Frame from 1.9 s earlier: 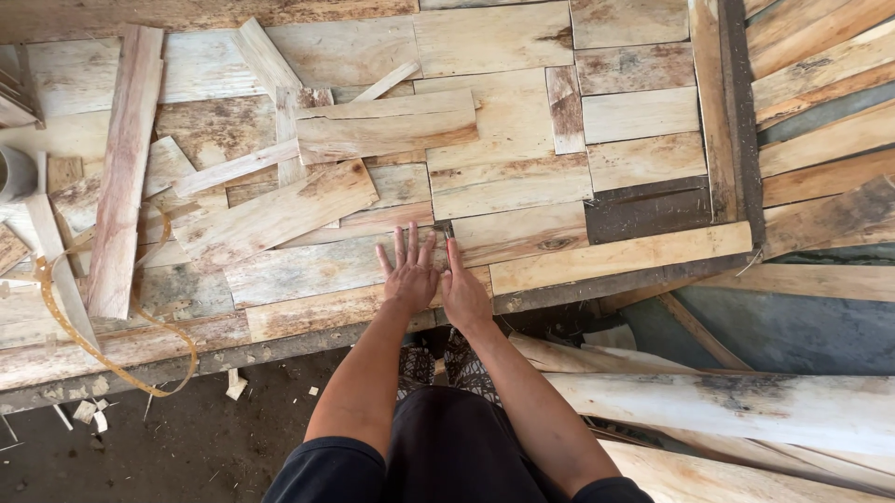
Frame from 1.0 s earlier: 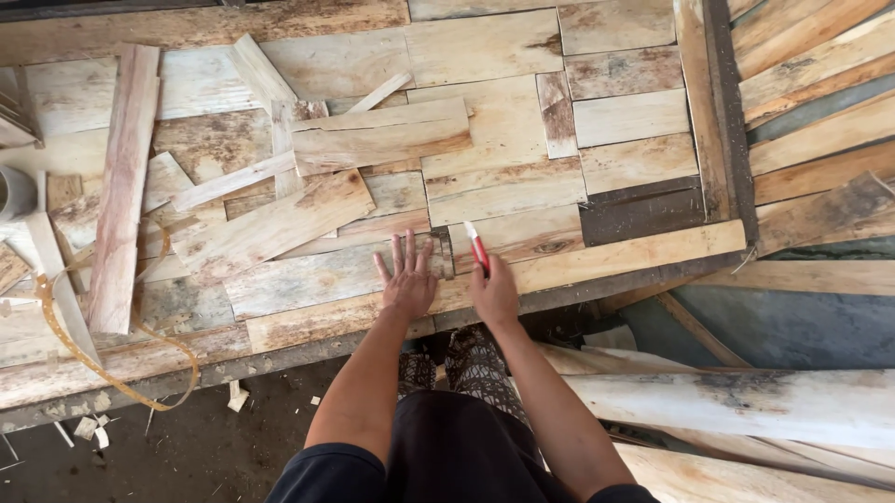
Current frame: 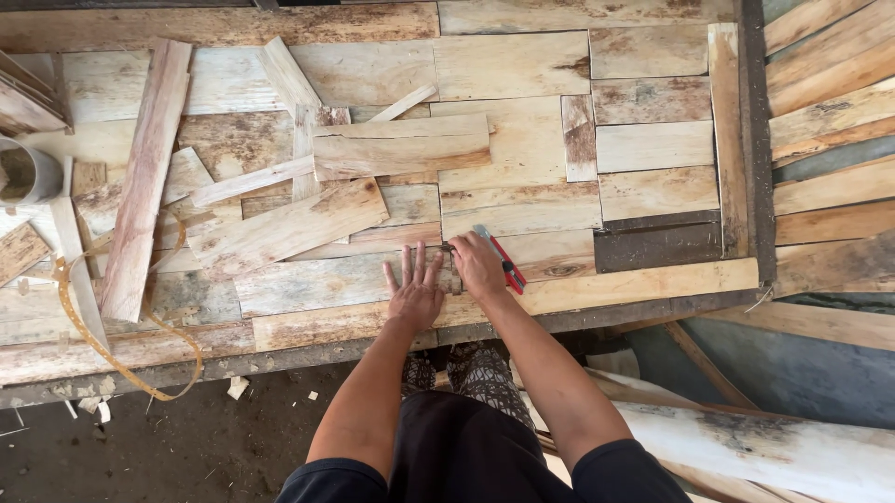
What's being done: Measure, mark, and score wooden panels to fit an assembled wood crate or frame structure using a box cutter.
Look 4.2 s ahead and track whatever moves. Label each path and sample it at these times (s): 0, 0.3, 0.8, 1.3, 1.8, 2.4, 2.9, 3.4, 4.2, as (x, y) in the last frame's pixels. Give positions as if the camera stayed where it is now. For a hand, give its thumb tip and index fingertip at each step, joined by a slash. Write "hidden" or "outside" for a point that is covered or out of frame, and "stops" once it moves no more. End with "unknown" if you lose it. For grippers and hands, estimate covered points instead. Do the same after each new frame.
red box cutter: (503, 261) (503, 261) (503, 261) (503, 261) (503, 261) (499, 261) (519, 261) (582, 260) (586, 259)
short wood panel with brown streak and knot: (531, 257) (531, 257) (531, 257) (531, 257) (531, 257) (531, 257) (531, 257) (518, 270) (513, 267)
left hand: (443, 286)/(439, 252) (442, 286)/(439, 251) (441, 285)/(438, 251) (441, 285)/(439, 252) (440, 290)/(439, 254) (446, 289)/(444, 256) (443, 299)/(448, 278) (457, 296)/(456, 275) (455, 293)/(452, 271)
right hand: (452, 251)/(452, 243) (455, 247)/(457, 246) (450, 253)/(452, 249) (457, 269)/(462, 263) (455, 276)/(461, 269) (498, 288)/(512, 261) (523, 280)/(530, 260) (578, 275)/(587, 263) (583, 272)/(588, 262)

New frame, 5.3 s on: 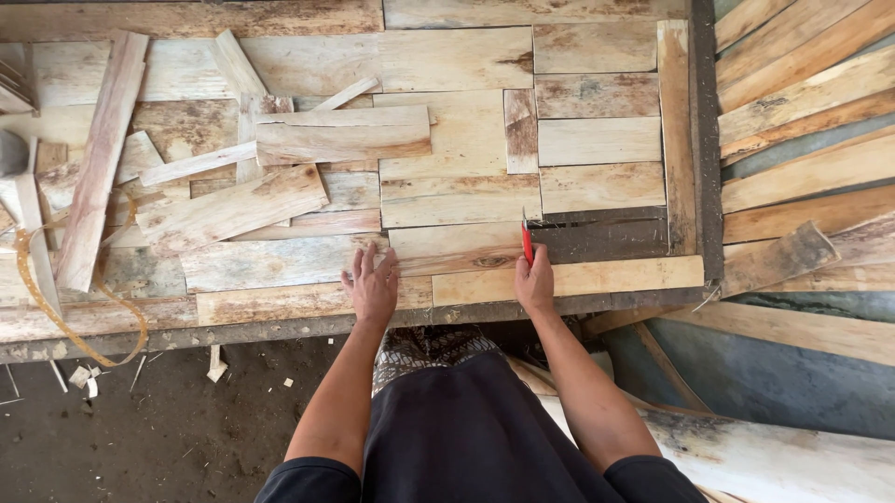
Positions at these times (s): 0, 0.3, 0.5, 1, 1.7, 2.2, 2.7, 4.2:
red box cutter: (527, 243) (534, 242) (536, 242) (520, 254) (509, 259) (539, 248) (551, 249) (412, 161)
left hand: (396, 272)/(391, 249) (393, 273)/(396, 249) (393, 271)/(396, 249) (428, 281)/(393, 246) (436, 292)/(390, 243) (421, 271)/(394, 247) (400, 268)/(396, 250) (257, 157)/(236, 143)
right hand: (522, 255)/(528, 245) (527, 252)/(529, 245) (529, 251)/(529, 245) (512, 262)/(523, 246) (507, 269)/(517, 260) (529, 258)/(533, 248) (538, 257)/(543, 266) (391, 162)/(388, 165)

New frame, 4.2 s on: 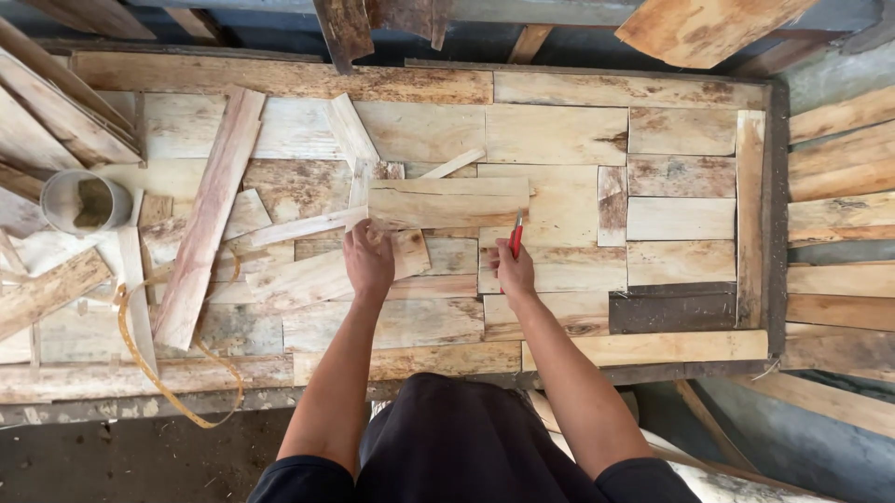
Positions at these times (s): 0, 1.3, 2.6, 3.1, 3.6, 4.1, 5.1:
red box cutter: (516, 239) (479, 310) (96, 159) (90, 142) (276, 250) (394, 340) (530, 403)
long pale wood plank with brown spots: hidden hidden outside (76, 3) (259, 125) (362, 256) (534, 372)
left hand: (387, 236)/(367, 221) (389, 300)/(386, 319) (57, 192)/(65, 188) (30, 181)/(44, 189) (186, 223)/(187, 214) (323, 321)/(330, 317) (478, 374)/(481, 358)
right hand: (502, 243)/(496, 243) (472, 297)/(465, 308) (59, 154)/(68, 142) (58, 132)/(64, 129) (256, 240)/(262, 241) (375, 333)/(379, 329) (526, 384)/(525, 385)

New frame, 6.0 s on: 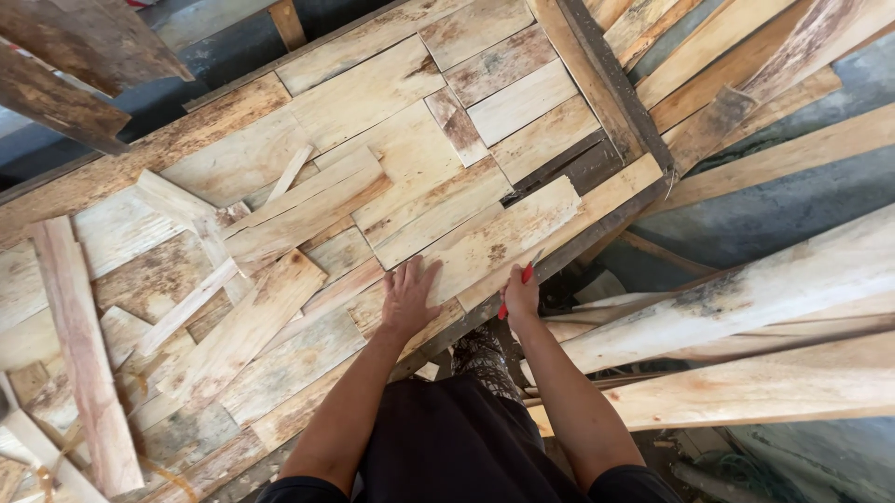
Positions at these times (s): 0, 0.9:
red box cutter: (519, 285) (566, 226)
long pale wood plank with brown spots: (468, 258) (517, 217)
left hand: (441, 312)/(437, 261) (491, 268)/(483, 224)
right hand: (514, 265)/(510, 276) (557, 222)/(558, 212)

